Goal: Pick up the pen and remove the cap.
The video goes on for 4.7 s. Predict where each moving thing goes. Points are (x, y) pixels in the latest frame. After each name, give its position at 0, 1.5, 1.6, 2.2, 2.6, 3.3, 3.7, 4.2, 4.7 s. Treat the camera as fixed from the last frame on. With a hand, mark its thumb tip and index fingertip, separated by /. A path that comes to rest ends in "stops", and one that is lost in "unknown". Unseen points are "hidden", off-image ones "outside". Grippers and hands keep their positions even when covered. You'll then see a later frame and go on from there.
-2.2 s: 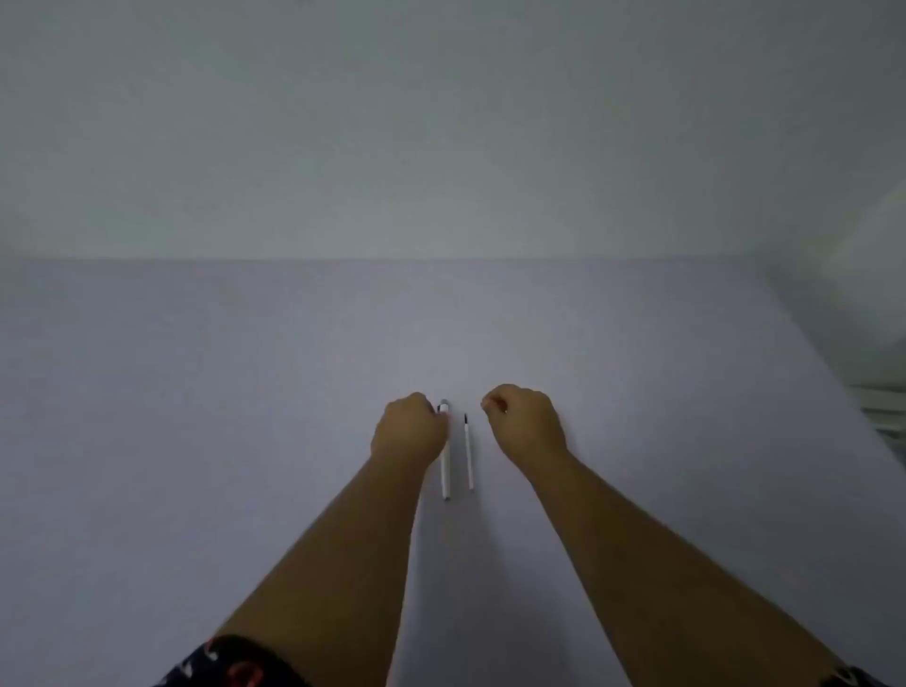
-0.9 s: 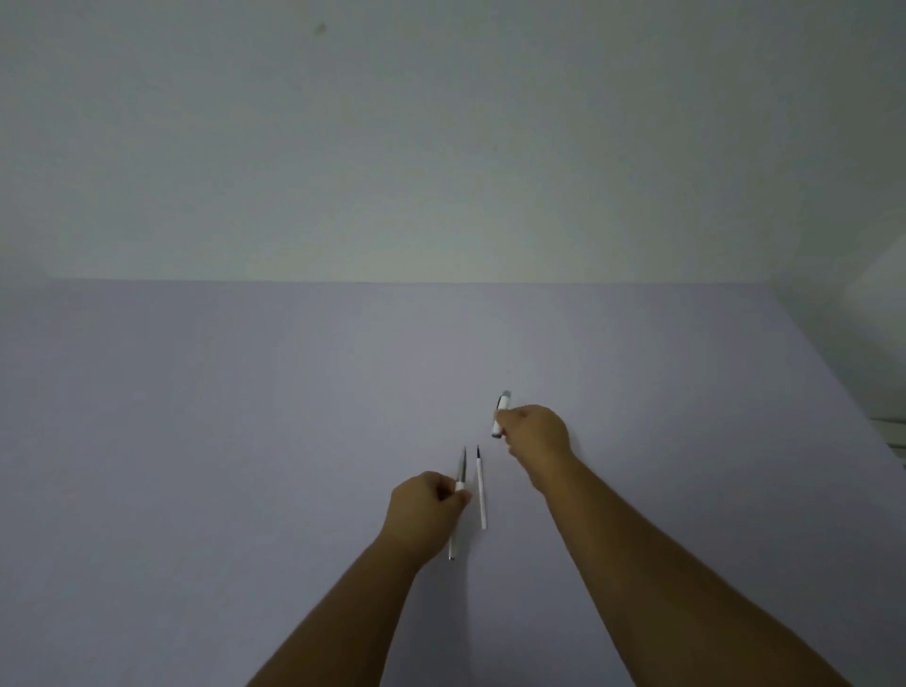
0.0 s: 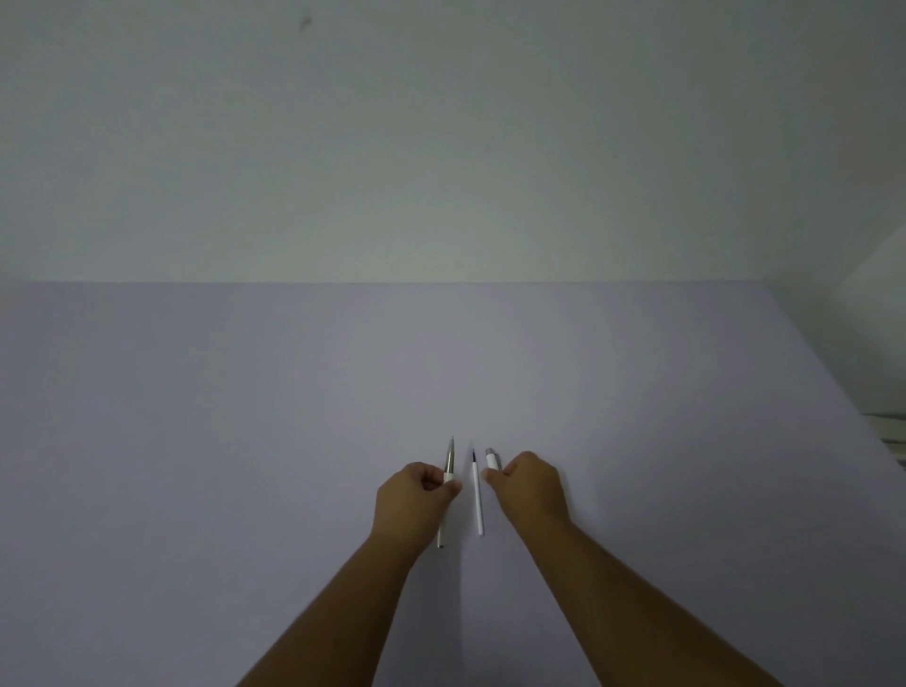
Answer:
white pen barrel: (444, 507) (449, 458) (450, 456) (466, 459) (469, 454) (472, 440) (469, 436) (457, 433) (459, 442)
silver pen tip section: (450, 456) (471, 449) (484, 444) (497, 447) (492, 444) (501, 429) (491, 430) (509, 397) (524, 463)
left hand: (453, 477)/(444, 478) (454, 448)/(451, 464) (454, 446)/(453, 459) (470, 449)/(467, 453) (475, 443)/(471, 458) (475, 433)/(472, 442) (474, 428)/(470, 439) (463, 422)/(475, 418) (465, 437)/(476, 438)
right hand: (484, 463)/(508, 476) (471, 441)/(471, 444) (469, 456)/(468, 440) (480, 456)/(481, 438) (489, 427)/(491, 438) (492, 435)/(496, 427) (488, 417)/(488, 421) (506, 394)/(511, 378) (522, 469)/(519, 468)

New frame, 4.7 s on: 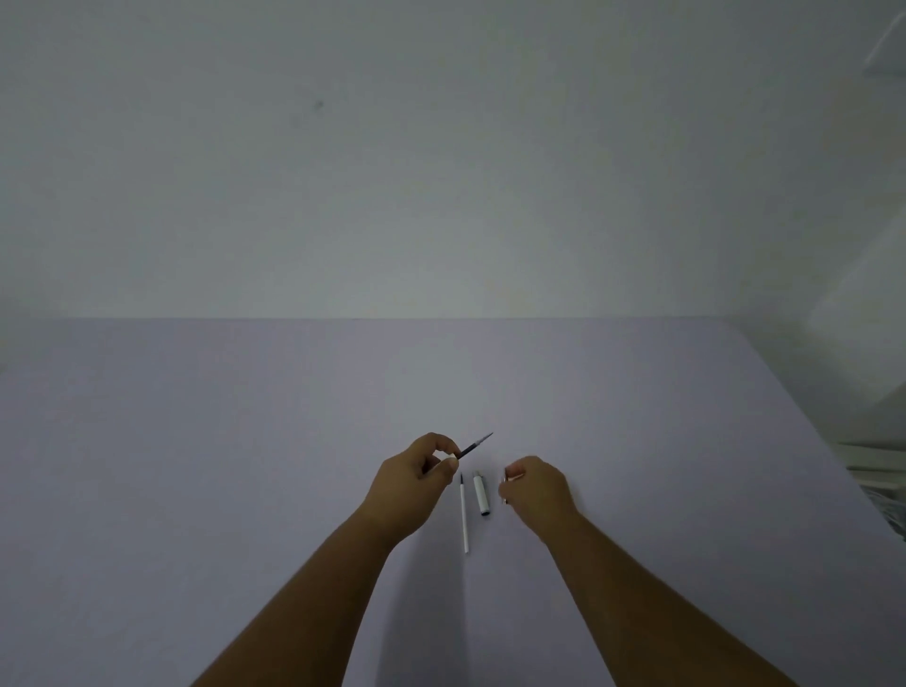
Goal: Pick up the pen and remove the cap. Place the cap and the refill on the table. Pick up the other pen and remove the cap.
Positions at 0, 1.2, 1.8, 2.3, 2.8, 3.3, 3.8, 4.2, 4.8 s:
white pen barrel: (443, 458) (442, 468) (436, 480) (436, 485) (419, 484) (409, 494) (429, 486) (445, 480) (440, 478)
white pen refill: (464, 514) (464, 514) (464, 514) (464, 514) (462, 483) (462, 459) (466, 461) (465, 470) (463, 469)
silver pen tip section: (507, 483) (492, 499) stops
clear refill with dark ink: (470, 448) (466, 455) (512, 512) (505, 512) (508, 504) stops
left hand: (450, 455)/(460, 456) (453, 459)/(459, 458) (441, 471)/(446, 467) (437, 479)/(446, 476) (421, 478)/(428, 473) (410, 489)/(419, 487) (434, 480)/(443, 482) (457, 468)/(456, 462) (453, 465)/(454, 467)
right hand: (505, 489)/(502, 488) (469, 445)/(464, 445) (499, 479)/(513, 492) (496, 480)/(507, 481) (468, 500)/(465, 491) (459, 464)/(452, 476) (459, 465)/(451, 465) (467, 460)/(462, 466) (478, 450)/(473, 458)

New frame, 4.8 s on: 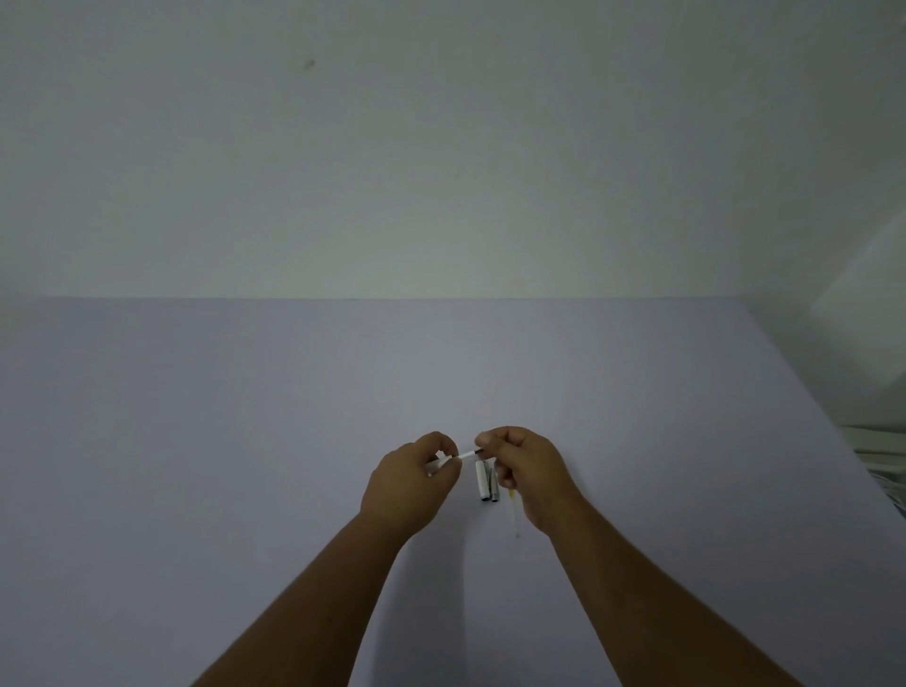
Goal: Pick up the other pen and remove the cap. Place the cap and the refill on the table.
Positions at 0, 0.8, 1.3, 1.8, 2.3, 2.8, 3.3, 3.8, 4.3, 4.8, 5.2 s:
white pen barrel: (442, 465) (421, 469) (423, 454) (431, 450) (450, 451) (451, 450) (456, 447) (462, 446) (469, 444) (471, 446) (477, 448)
white pen refill: (466, 455) (445, 461) (449, 446) (459, 447) hidden hidden hidden hidden hidden hidden hidden
silver pen tip section: (494, 484) (495, 473) (486, 416) (490, 427) (494, 438) (483, 450) (495, 442) (490, 444) (497, 446) stops
left hand: (455, 450)/(456, 453) (438, 459)/(440, 465) (440, 443)/(443, 446) (447, 441)/(448, 442) (464, 444)/(467, 443) (464, 450)/(462, 448) (469, 446)/(469, 443) (475, 446)/(474, 447) (480, 442)/(477, 439) (484, 444)/(483, 440) (488, 446)/(484, 443)
right hand: (481, 436)/(476, 444) (495, 475)/(507, 488) (484, 418)/(475, 420) (484, 432)/(478, 431) (485, 443)/(488, 432) (488, 428)/(491, 457) (493, 446)/(488, 441) (490, 423)/(494, 447) (492, 416)/(496, 453) (491, 433)/(493, 451) (493, 426)/(496, 447)

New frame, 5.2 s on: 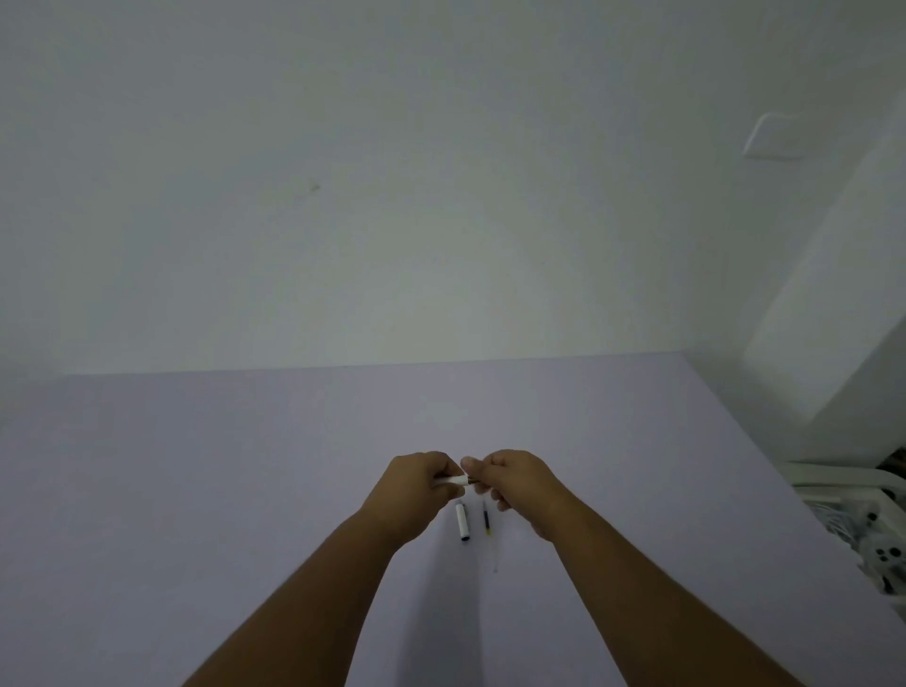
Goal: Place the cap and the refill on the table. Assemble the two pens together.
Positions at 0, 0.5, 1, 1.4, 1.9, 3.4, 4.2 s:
white pen barrel: (452, 480) (452, 479) (447, 478) (450, 481) (451, 486) (422, 481) (442, 485)
white pen cap: (462, 521) (462, 521) (462, 521) (462, 521) (462, 521) (463, 450) (462, 441)
silver pen tip section: (471, 479) hidden hidden hidden hidden (435, 451) hidden
left hand: (460, 478)/(458, 476) (461, 476)/(460, 474) (458, 477)/(456, 473) (460, 478)/(460, 474) (459, 480)/(457, 479) (422, 481)/(438, 483) (442, 479)/(459, 487)
right hand: (464, 460)/(467, 478) (469, 471)/(469, 487) (462, 473)/(466, 478) (467, 477)/(468, 481) (469, 484)/(472, 488) (467, 454)/(458, 446) (461, 433)/(453, 433)

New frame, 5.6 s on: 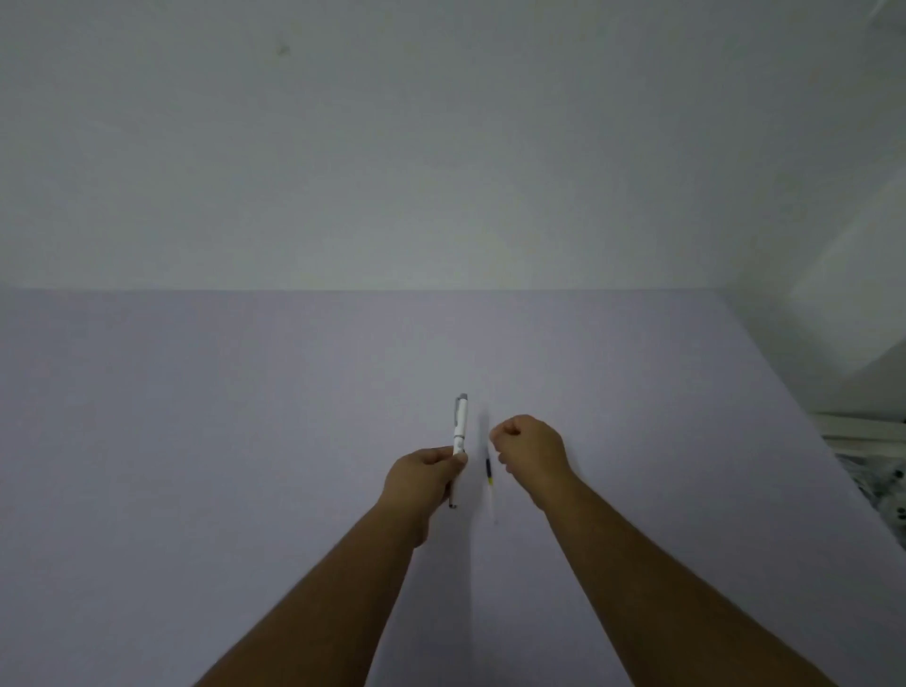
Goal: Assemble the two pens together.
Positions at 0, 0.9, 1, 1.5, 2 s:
white pen barrel: (454, 475) (462, 499) stops
white pen cap: (460, 416) (459, 450) stops
left hand: (464, 449)/(462, 451) (465, 483)/(456, 484) (466, 482)/(456, 484) (462, 482)/(451, 483) (459, 485)/(449, 483)
right hand: (500, 429)/(494, 437) (478, 482)/(482, 490) stops

